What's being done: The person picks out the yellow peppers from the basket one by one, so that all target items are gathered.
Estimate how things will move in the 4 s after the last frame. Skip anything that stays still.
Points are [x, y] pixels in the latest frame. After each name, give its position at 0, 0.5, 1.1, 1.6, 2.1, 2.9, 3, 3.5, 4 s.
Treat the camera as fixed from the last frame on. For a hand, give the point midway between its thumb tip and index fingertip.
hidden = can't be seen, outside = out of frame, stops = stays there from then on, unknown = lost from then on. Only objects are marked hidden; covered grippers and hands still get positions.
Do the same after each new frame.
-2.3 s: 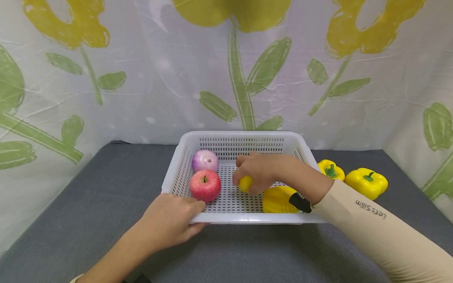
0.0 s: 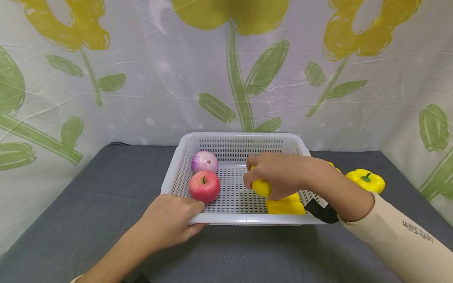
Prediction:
yellow bell pepper: [264, 184] [270, 184] [281, 186] [292, 191] [303, 193] [328, 182] [334, 180] [361, 172] [350, 182]
right hand: [256, 196] [260, 196] [270, 199] [281, 205] [290, 203] [314, 197] [318, 195] [342, 185] [331, 185]

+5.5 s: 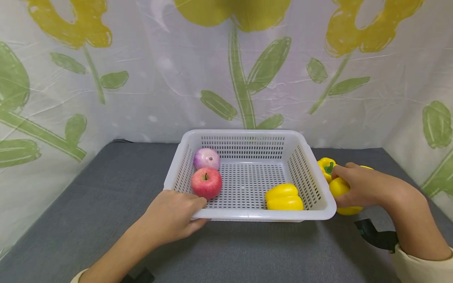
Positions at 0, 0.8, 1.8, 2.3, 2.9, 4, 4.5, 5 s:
yellow bell pepper: [284, 198] [284, 198] [284, 198] [284, 198] [283, 195] [288, 195] [287, 189] [285, 192]
right hand: [325, 194] [327, 194] [293, 176] [273, 192] [275, 194] [273, 197] [274, 192] [271, 191]

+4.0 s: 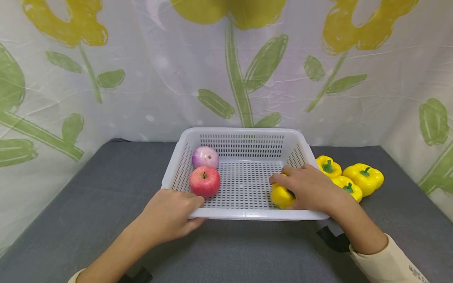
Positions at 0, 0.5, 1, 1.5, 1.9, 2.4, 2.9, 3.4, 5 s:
yellow bell pepper: [285, 193] [285, 187] [282, 190] [281, 191] [284, 191] [295, 185] [314, 180] [334, 175] [384, 191]
right hand: [271, 195] [272, 190] [270, 189] [267, 189] [269, 188] [282, 182] [299, 179] [316, 171] [361, 184]

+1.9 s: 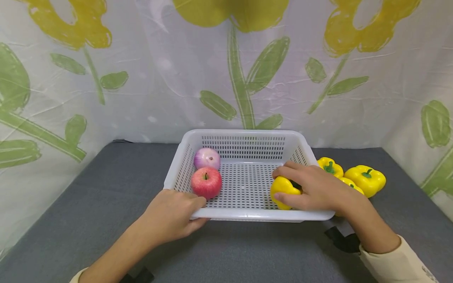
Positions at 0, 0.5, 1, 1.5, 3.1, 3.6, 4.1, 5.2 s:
yellow bell pepper: [348, 192] [348, 192] [348, 192] [348, 192] [348, 192] [336, 212] [333, 214] [333, 214]
yellow bell pepper: [286, 193] [296, 186] [316, 182] [336, 176] [386, 193] [373, 196] [362, 195] [356, 190]
yellow bell pepper: [366, 181] [366, 181] [366, 181] [366, 181] [366, 181] [355, 173] [330, 150] [334, 147]
right hand: [271, 189] [284, 183] [300, 180] [318, 172] [363, 185] [349, 190] [339, 190] [333, 179]

